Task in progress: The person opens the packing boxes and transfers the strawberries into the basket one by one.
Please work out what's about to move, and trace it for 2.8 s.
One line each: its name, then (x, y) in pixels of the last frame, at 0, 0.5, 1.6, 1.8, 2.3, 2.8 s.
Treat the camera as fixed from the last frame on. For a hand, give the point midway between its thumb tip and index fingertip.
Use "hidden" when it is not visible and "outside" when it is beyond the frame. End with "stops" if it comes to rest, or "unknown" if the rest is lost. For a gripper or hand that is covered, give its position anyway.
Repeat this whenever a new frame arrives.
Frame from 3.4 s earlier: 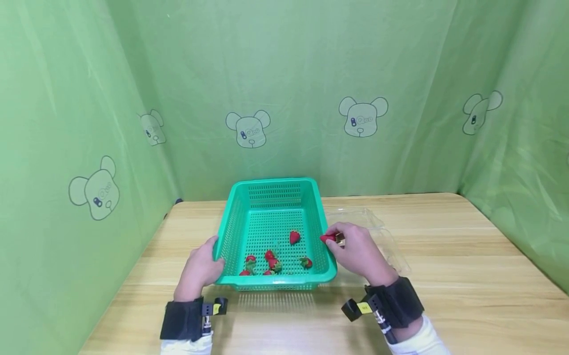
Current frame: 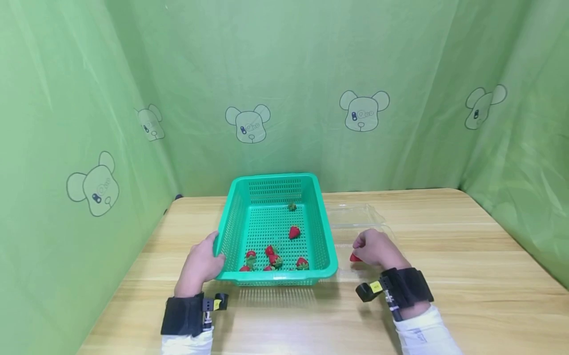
red strawberry: (357, 257) (354, 248) (350, 237) (349, 236) (341, 235) (332, 234)
right hand: (368, 252) (366, 242) (362, 233) (361, 232) (354, 230) (344, 231)

